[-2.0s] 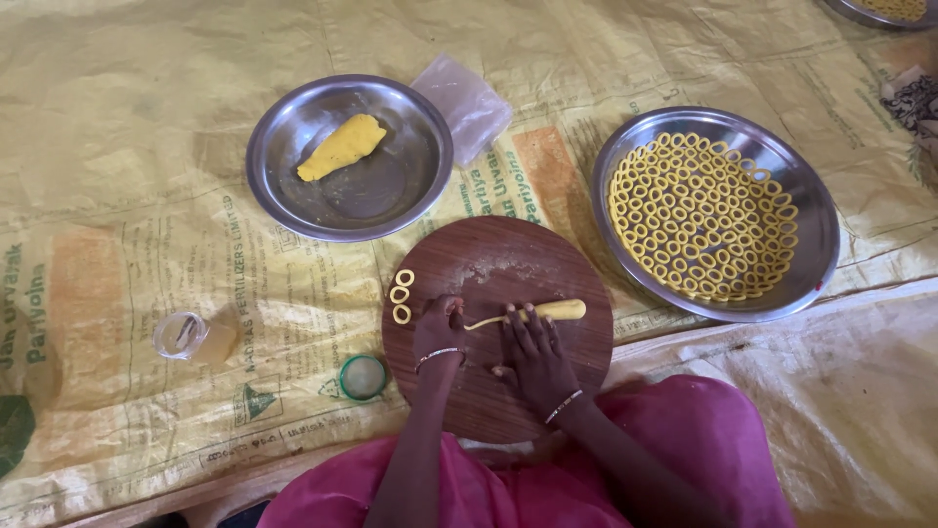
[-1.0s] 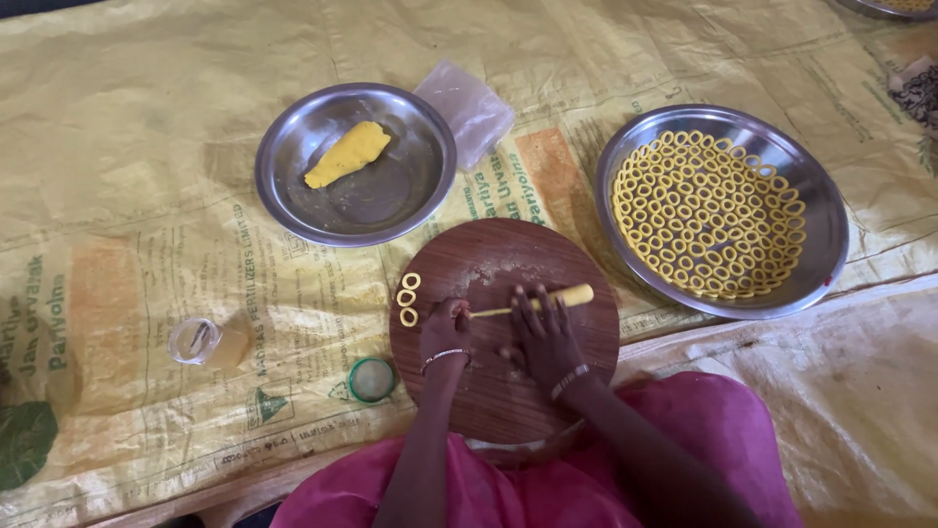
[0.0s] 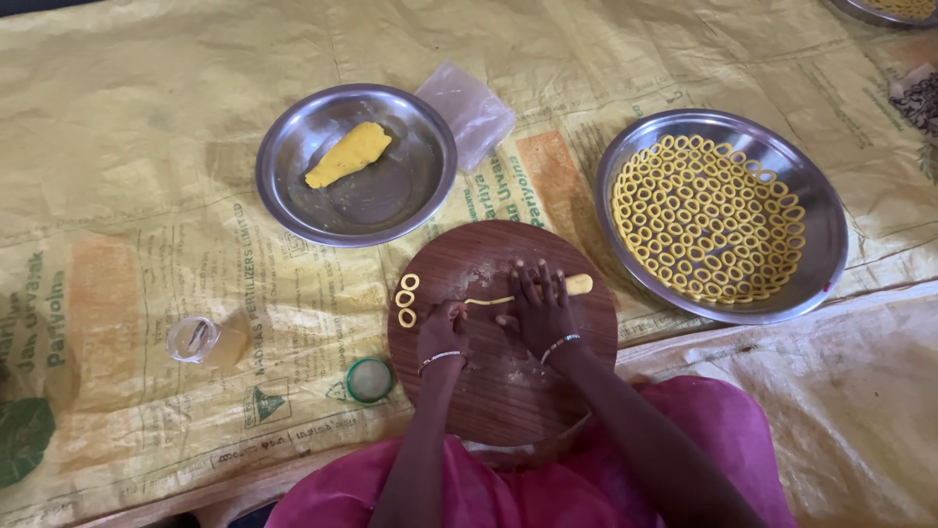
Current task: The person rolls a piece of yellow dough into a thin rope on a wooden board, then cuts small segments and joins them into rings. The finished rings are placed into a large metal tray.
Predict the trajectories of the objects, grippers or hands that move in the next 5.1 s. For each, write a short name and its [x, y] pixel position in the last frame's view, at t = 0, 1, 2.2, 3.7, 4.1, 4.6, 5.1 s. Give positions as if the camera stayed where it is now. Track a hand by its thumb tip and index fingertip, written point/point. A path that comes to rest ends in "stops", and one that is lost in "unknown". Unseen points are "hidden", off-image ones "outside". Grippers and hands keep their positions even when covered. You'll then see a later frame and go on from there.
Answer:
tapered yellow dough rope: [548, 290] [551, 309] [553, 308] [554, 307] [560, 307] stops
left hand: [462, 314]/[462, 304] [468, 328]/[471, 308] [474, 324]/[471, 307] [494, 316]/[489, 313] [500, 311]/[497, 313] [505, 314]/[508, 309] [514, 317]/[508, 312]
right hand: [499, 318]/[515, 270] [556, 319]/[549, 289] [524, 331]/[513, 315] [521, 330]/[517, 322] [522, 320]/[524, 307] [524, 319]/[528, 304] [530, 320]/[526, 305]

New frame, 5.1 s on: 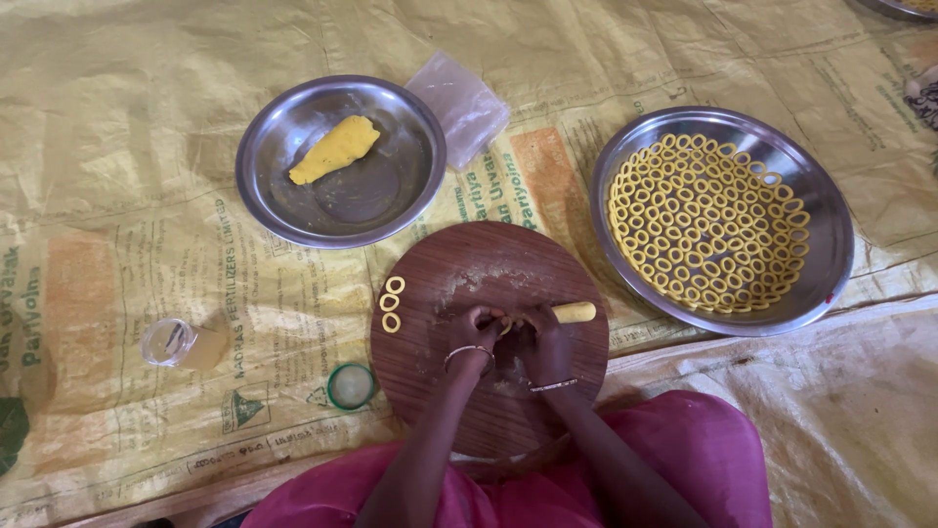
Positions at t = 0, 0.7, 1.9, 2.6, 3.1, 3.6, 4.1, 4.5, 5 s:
small yellow dough ring: [504, 326] [501, 320] [487, 315] stops
left hand: [507, 321]/[501, 315] [497, 326]/[496, 309] [485, 308]/[485, 302] [485, 306]/[487, 298] [488, 312]/[489, 304] [493, 311]/[485, 293] [487, 311]/[486, 296] [488, 308]/[482, 292] [481, 307]/[476, 291]
right hand: [522, 326]/[518, 310] [518, 326]/[514, 310] [503, 317]/[494, 308] [505, 316]/[502, 302] [505, 315]/[503, 299] [508, 313]/[506, 298] [509, 310]/[503, 296] [509, 307]/[502, 297] [505, 309]/[497, 307]

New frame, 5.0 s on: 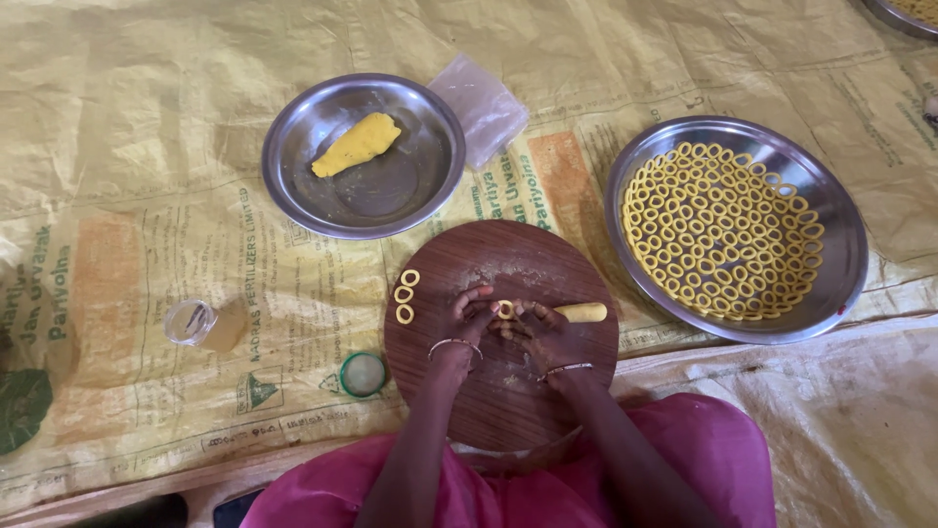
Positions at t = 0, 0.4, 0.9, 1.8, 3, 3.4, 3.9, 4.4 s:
tapered yellow dough rope: [576, 312] [576, 312] [576, 312] [576, 312] [559, 314] [529, 359] [513, 304] [519, 354]
small yellow dough ring: [504, 309] [479, 285] [421, 263] stops
left hand: [496, 306]/[490, 290] [485, 307]/[468, 283] [383, 287]/[375, 274] [390, 289]/[387, 277] [517, 319]/[513, 310] [478, 315]/[484, 300] [467, 330]/[470, 315] [456, 313]/[457, 298]
right hand: [519, 309]/[510, 307] [491, 285]/[495, 270] [431, 261]/[432, 256] [450, 258]/[442, 250] [582, 331]/[567, 301] [545, 375]/[544, 339] [500, 264]/[507, 226] [507, 377]/[511, 329]

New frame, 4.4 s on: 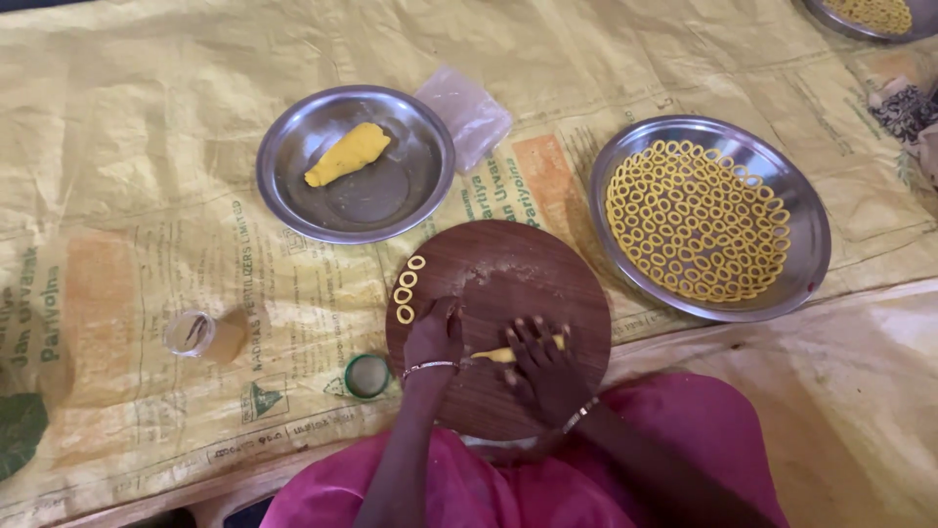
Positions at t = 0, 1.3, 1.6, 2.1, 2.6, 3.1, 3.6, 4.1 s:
tapered yellow dough rope: [519, 351] [519, 311] [513, 294] [518, 301] [518, 322] [517, 299] [518, 322] [518, 310]
right hand: [509, 374]/[509, 327] [484, 353]/[481, 316] [469, 323]/[467, 281] [472, 344]/[471, 301] [500, 358]/[497, 319] [469, 342]/[469, 302] [485, 368]/[489, 325] [471, 351]/[473, 309]

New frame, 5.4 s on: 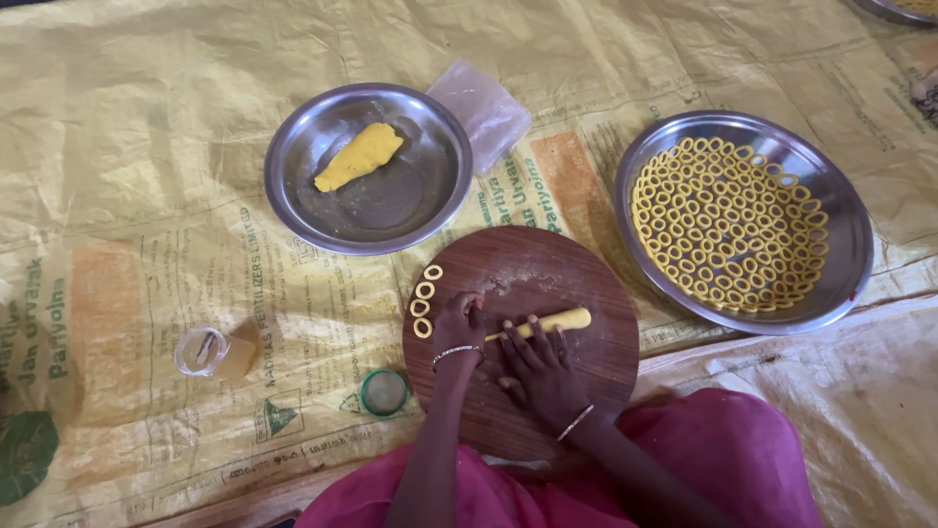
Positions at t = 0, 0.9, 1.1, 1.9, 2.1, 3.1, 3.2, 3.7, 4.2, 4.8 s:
tapered yellow dough rope: [545, 324] [550, 332] [550, 332] [550, 332] [550, 332] [552, 306] [554, 305] [547, 296] [556, 321] [548, 308]
left hand: [477, 302]/[477, 295] [491, 444]/[477, 376] [498, 447]/[486, 389] [499, 383]/[486, 348] [508, 389]/[493, 365] [502, 347]/[479, 313] [506, 364]/[468, 316] [518, 395]/[467, 326] [519, 397]/[468, 328] [517, 392]/[472, 333]
right hand: [501, 379]/[504, 333] [566, 333]/[559, 311] [573, 359]/[567, 334] [576, 356]/[565, 337] [559, 356]/[550, 337] [505, 337]/[499, 298] [508, 337]/[502, 300] [495, 315]/[494, 277] [547, 336]/[533, 298] [502, 344]/[504, 303]

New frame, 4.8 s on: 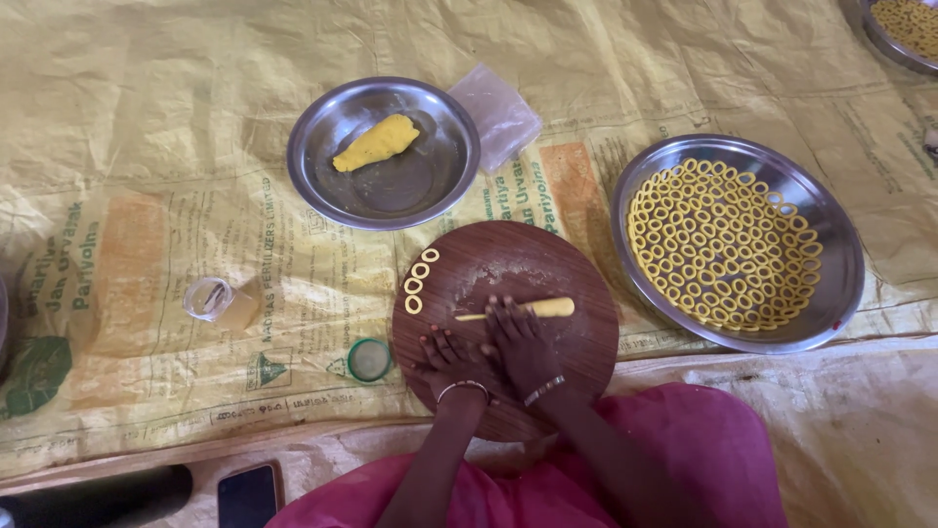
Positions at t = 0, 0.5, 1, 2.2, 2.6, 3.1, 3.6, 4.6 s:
tapered yellow dough rope: [525, 309] [526, 299] [529, 320] [540, 319] [541, 322] [530, 339] stops
round wooden board: [506, 330] [506, 330] [506, 330] [506, 330] [505, 332] [496, 351] stops
left hand: [494, 398]/[457, 333] [497, 399]/[451, 331] [498, 395]/[451, 329] [449, 350]/[413, 334] [435, 371]/[414, 379] [436, 415]/[410, 402] [486, 405]/[438, 338] [463, 372]/[427, 319]
right hand: [483, 346]/[490, 306] [484, 325]/[489, 286] [494, 357]/[496, 318] [519, 355]/[513, 319] [534, 339]/[525, 309] [510, 381]/[498, 341] [492, 367]/[494, 324] [501, 384]/[504, 337]

